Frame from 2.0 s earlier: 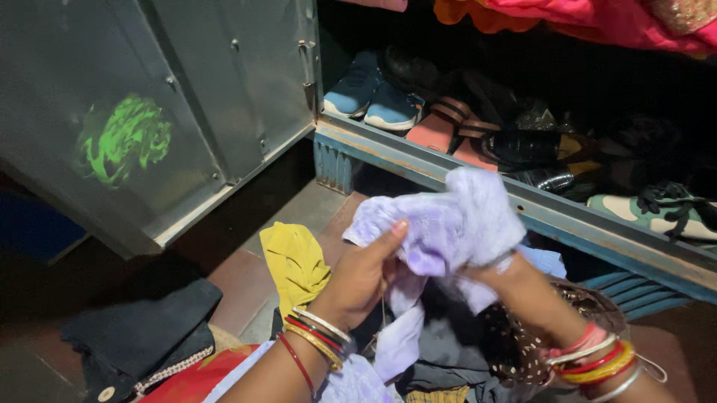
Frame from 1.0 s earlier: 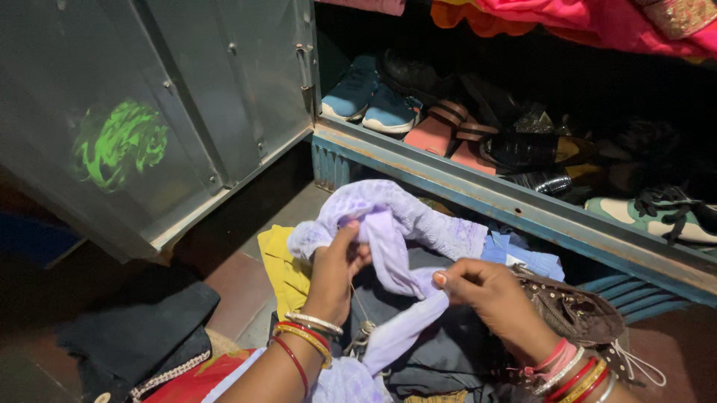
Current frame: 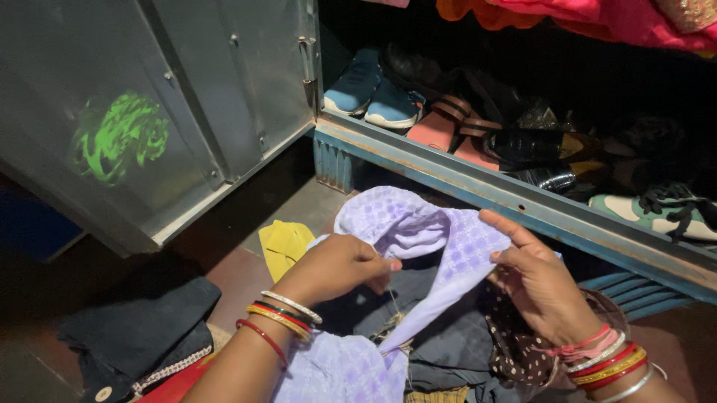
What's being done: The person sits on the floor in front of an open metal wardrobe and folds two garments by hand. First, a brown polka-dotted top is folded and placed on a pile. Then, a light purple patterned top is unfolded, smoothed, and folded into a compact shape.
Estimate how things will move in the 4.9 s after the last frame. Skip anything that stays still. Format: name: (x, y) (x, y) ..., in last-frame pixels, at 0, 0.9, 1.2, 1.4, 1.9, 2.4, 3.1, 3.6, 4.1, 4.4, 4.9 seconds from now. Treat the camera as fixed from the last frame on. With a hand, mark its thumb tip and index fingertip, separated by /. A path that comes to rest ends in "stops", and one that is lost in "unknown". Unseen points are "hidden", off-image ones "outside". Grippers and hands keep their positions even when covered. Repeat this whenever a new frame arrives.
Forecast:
light purple patterned top: (431, 285) (410, 261) (355, 256) (339, 254) (416, 311) (452, 251) (347, 388) (354, 355) (291, 330) (230, 313) (401, 271)
left hand: (396, 265)/(380, 283) (439, 278)/(440, 285) (388, 240)/(377, 239) (362, 207)/(348, 199) (484, 241)/(480, 218) (341, 159)/(359, 146) (170, 319)/(198, 355) (305, 318)/(287, 297) (193, 258)/(194, 252) (145, 233)/(145, 239) (387, 193)/(392, 191)
right hand: (490, 259)/(478, 215) (503, 232)/(488, 227) (545, 201)/(533, 191) (556, 200)/(547, 183) (485, 238)/(471, 222) (636, 172)/(607, 156) (463, 249)/(431, 278) (458, 292)/(438, 282) (437, 291)/(429, 261) (477, 234)/(465, 214) (431, 280)/(422, 225)

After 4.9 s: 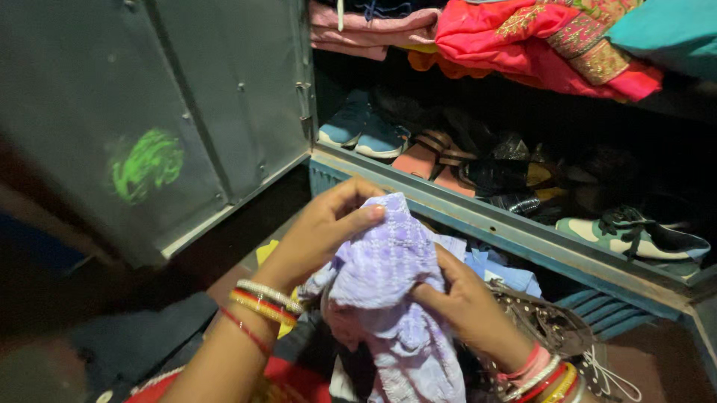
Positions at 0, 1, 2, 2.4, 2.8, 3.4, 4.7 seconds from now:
light purple patterned top: (387, 280) (414, 276) (422, 278) (434, 285) (438, 291) (433, 286) (428, 288)
left hand: (375, 211)/(380, 210) (384, 238)/(396, 225) (392, 245)/(404, 229) (422, 288)/(425, 283) (427, 286)/(430, 279) (406, 261)/(406, 252) (400, 254)/(413, 233)
right hand: (413, 288)/(408, 241) (462, 271)/(457, 239) (495, 261)/(493, 228) (472, 276)/(461, 251) (471, 274)/(457, 262) (487, 270)/(476, 251) (465, 285)/(465, 262)

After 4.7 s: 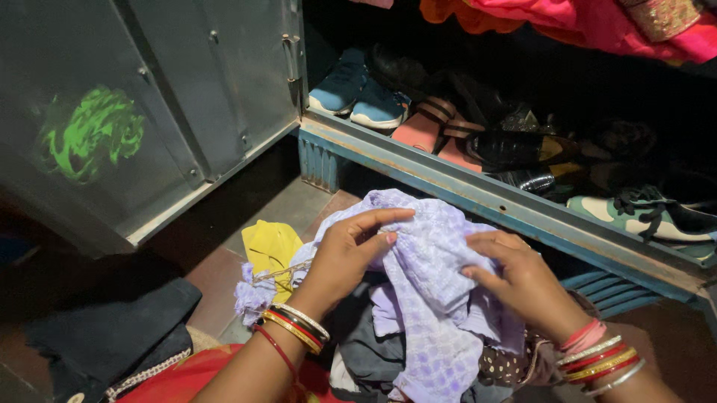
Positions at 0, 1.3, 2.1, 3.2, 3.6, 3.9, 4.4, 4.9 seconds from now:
light purple patterned top: (426, 274) (428, 271) (383, 258) (356, 257) (361, 259) (359, 256) (360, 258) (367, 255)
left hand: (396, 238)/(410, 214) (355, 210)/(361, 195) (281, 175)/(286, 157) (246, 173)/(243, 149) (254, 177)/(250, 151) (252, 176)/(247, 150) (272, 180)/(273, 160) (273, 176)/(276, 161)
right hand: (466, 269)/(465, 244) (507, 244)/(496, 231) (505, 244)/(498, 241) (496, 254)/(492, 246) (471, 286)/(468, 257) (479, 284)/(478, 271) (494, 254)/(491, 230) (504, 263)/(510, 246)

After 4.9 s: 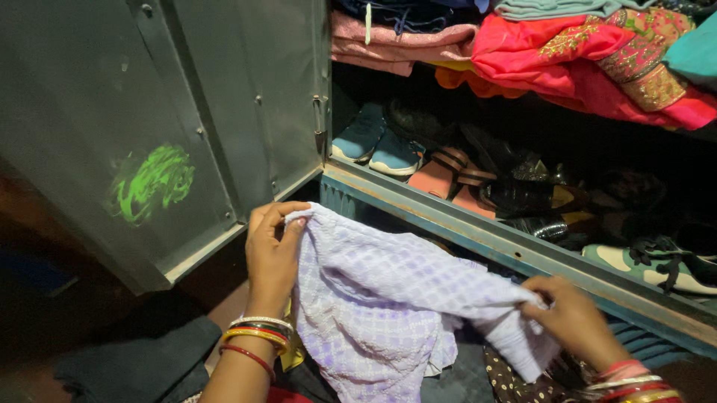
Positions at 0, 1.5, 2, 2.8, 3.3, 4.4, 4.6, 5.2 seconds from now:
light purple patterned top: (387, 297) (383, 303) (396, 287) (421, 319) (469, 323) (458, 323) (448, 322) (453, 329)
left hand: (302, 221)/(305, 207) (292, 222)/(295, 211) (293, 228)/(295, 215) (446, 291)/(451, 274) (373, 300)/(383, 263) (333, 279)/(359, 247) (341, 284)/(354, 269) (425, 313)/(423, 257)
right hand: (523, 308)/(529, 290) (550, 300)/(549, 289) (625, 257)/(619, 243) (518, 300)/(503, 293) (591, 265)/(573, 266) (567, 270)/(562, 265) (553, 274)/(542, 273) (500, 315)/(476, 293)

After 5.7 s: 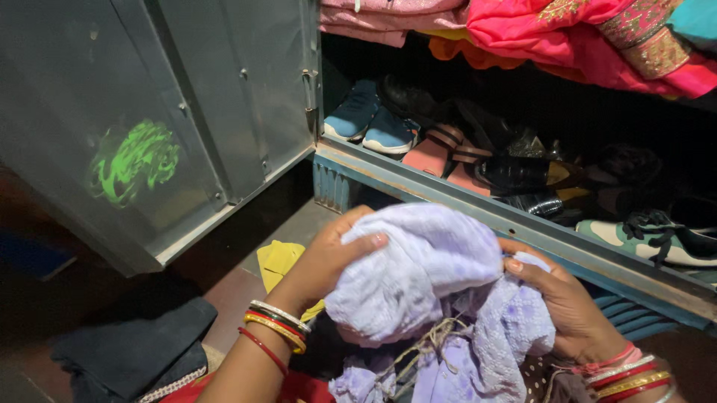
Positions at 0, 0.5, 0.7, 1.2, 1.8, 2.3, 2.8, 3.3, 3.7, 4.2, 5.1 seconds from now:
light purple patterned top: (437, 291) (458, 291) (469, 281) (424, 283) (438, 314) (435, 317) (444, 310) (452, 284) (460, 203) (459, 174) (517, 112)
left hand: (380, 241)/(385, 235) (418, 286)/(422, 235) (366, 257)/(370, 221) (307, 222)/(317, 205) (428, 299)/(426, 273) (410, 257)/(405, 243) (303, 202)/(322, 199) (289, 184)/(314, 166) outside outside outside
right hand: (508, 265)/(484, 246) (512, 261)/(492, 245) (566, 234)/(561, 218) (497, 280)/(490, 245) (462, 305)/(450, 285) (470, 296)/(459, 267) (550, 245)/(540, 259) (598, 206)/(579, 209) outside outside outside

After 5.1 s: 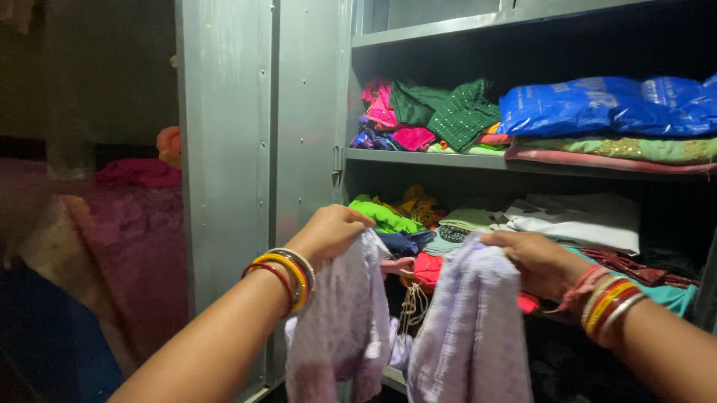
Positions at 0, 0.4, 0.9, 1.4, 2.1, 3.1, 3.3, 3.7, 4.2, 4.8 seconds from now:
light purple patterned top: (420, 330) (397, 337) (445, 345) (490, 350) (429, 327) outside outside outside outside outside
left hand: (362, 226)/(370, 223) (421, 235)/(419, 238) (433, 235)/(434, 231) (456, 300)/(463, 301) (322, 307)/(335, 288) outside outside outside outside outside
right hand: (483, 237)/(471, 249) (441, 227)/(428, 224) (439, 231)/(433, 234) (501, 199)/(490, 207) (503, 279)/(495, 276) outside outside outside outside outside

